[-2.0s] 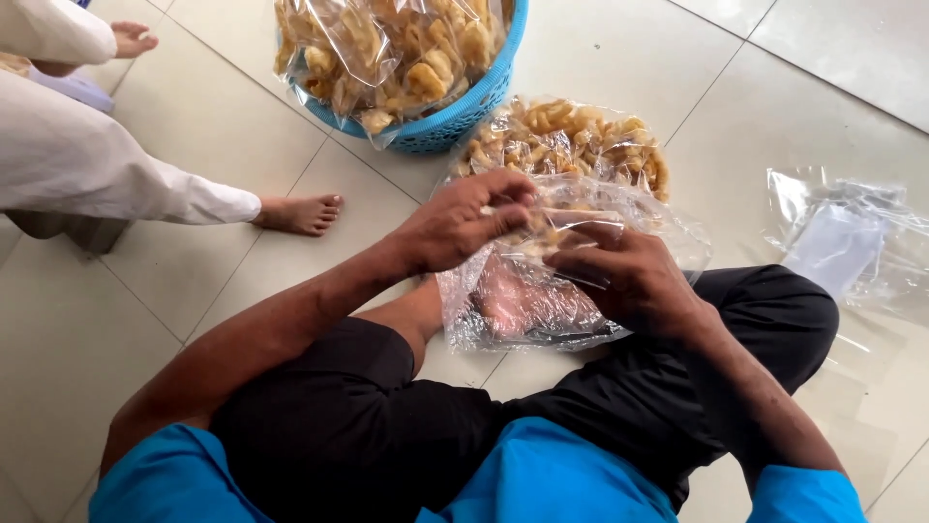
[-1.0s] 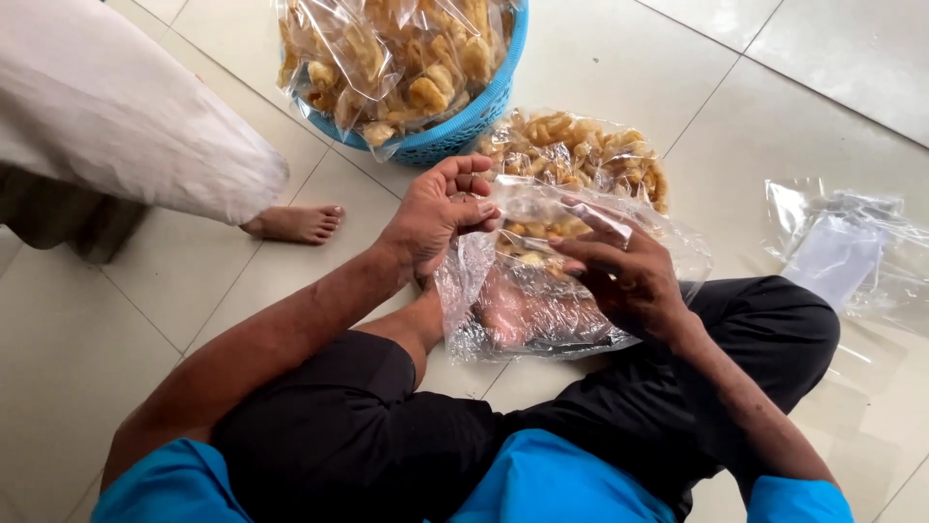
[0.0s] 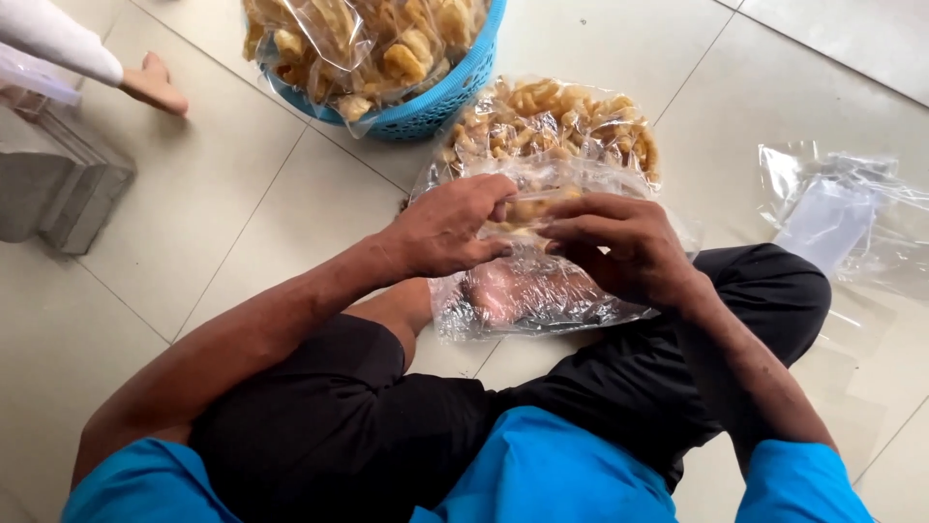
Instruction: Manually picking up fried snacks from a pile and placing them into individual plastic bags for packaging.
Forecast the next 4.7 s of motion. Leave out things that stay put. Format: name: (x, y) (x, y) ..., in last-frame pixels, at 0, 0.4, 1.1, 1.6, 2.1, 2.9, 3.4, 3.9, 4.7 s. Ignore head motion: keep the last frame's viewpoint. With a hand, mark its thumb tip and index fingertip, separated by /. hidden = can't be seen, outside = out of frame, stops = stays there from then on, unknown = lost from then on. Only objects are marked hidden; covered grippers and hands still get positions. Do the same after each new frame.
small clear plastic bag: (534, 206) (529, 202) (518, 196) (516, 190) (507, 197) (495, 207) (506, 195) (500, 201) (495, 209)
handful of golden fried snacks: hidden hidden hidden hidden hidden hidden (547, 210) (582, 209) (567, 225)
left hand: (514, 251)/(506, 212) (505, 242)/(502, 205) (500, 244)/(499, 197) (498, 238)/(497, 192) (497, 244)/(494, 196) (490, 257)/(484, 211) (488, 251)/(482, 200) (474, 250)/(476, 194) (474, 253)/(480, 200)
right hand: (550, 243)/(548, 241) (562, 207)/(559, 216) (526, 213)/(530, 206) (522, 214)/(522, 204) (504, 212)/(506, 201) (506, 222)/(511, 200) (526, 218)/(533, 201) (589, 197)/(593, 175) (555, 222)/(559, 203)

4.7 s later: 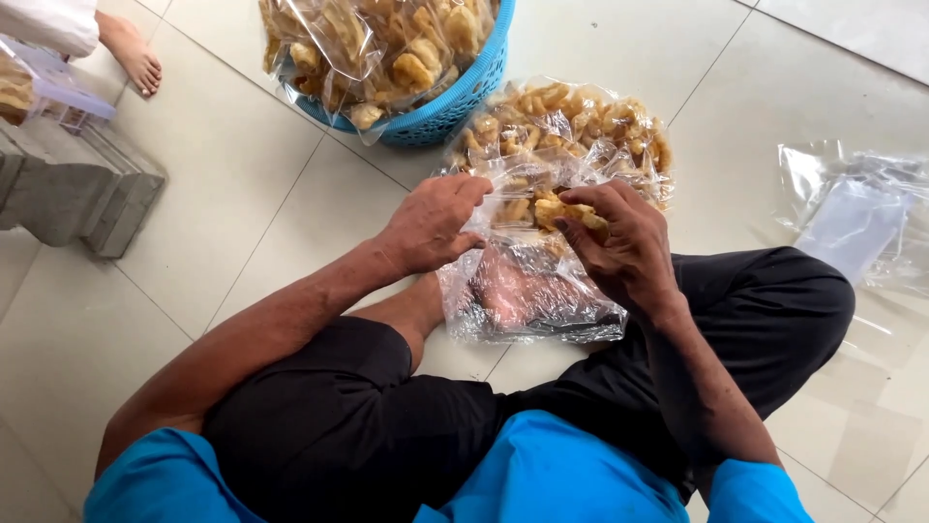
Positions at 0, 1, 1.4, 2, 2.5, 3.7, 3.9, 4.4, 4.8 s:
small clear plastic bag: (502, 203) (508, 226) (510, 237) (513, 238) (525, 227) (516, 195) (510, 194) (520, 206) (523, 199)
handful of golden fried snacks: (572, 216) (531, 245) (530, 250) (536, 246) (550, 215) (544, 237) (554, 235) (531, 234) (533, 226)
left hand: (482, 247)/(487, 194) (493, 259)/(506, 222) (497, 280)/(524, 204) (506, 300)/(537, 192) (526, 292)/(553, 228) (493, 204)/(495, 213) (485, 203)/(494, 209) (503, 211)/(503, 216) (511, 208)/(502, 213)
right hand: (560, 214)/(563, 195) (528, 250)/(518, 232) (522, 252)/(516, 225) (519, 249)/(505, 236) (532, 241)/(532, 234) (536, 234)/(537, 228) (552, 233)/(546, 213) (536, 243)/(533, 223) (537, 235)/(538, 211)

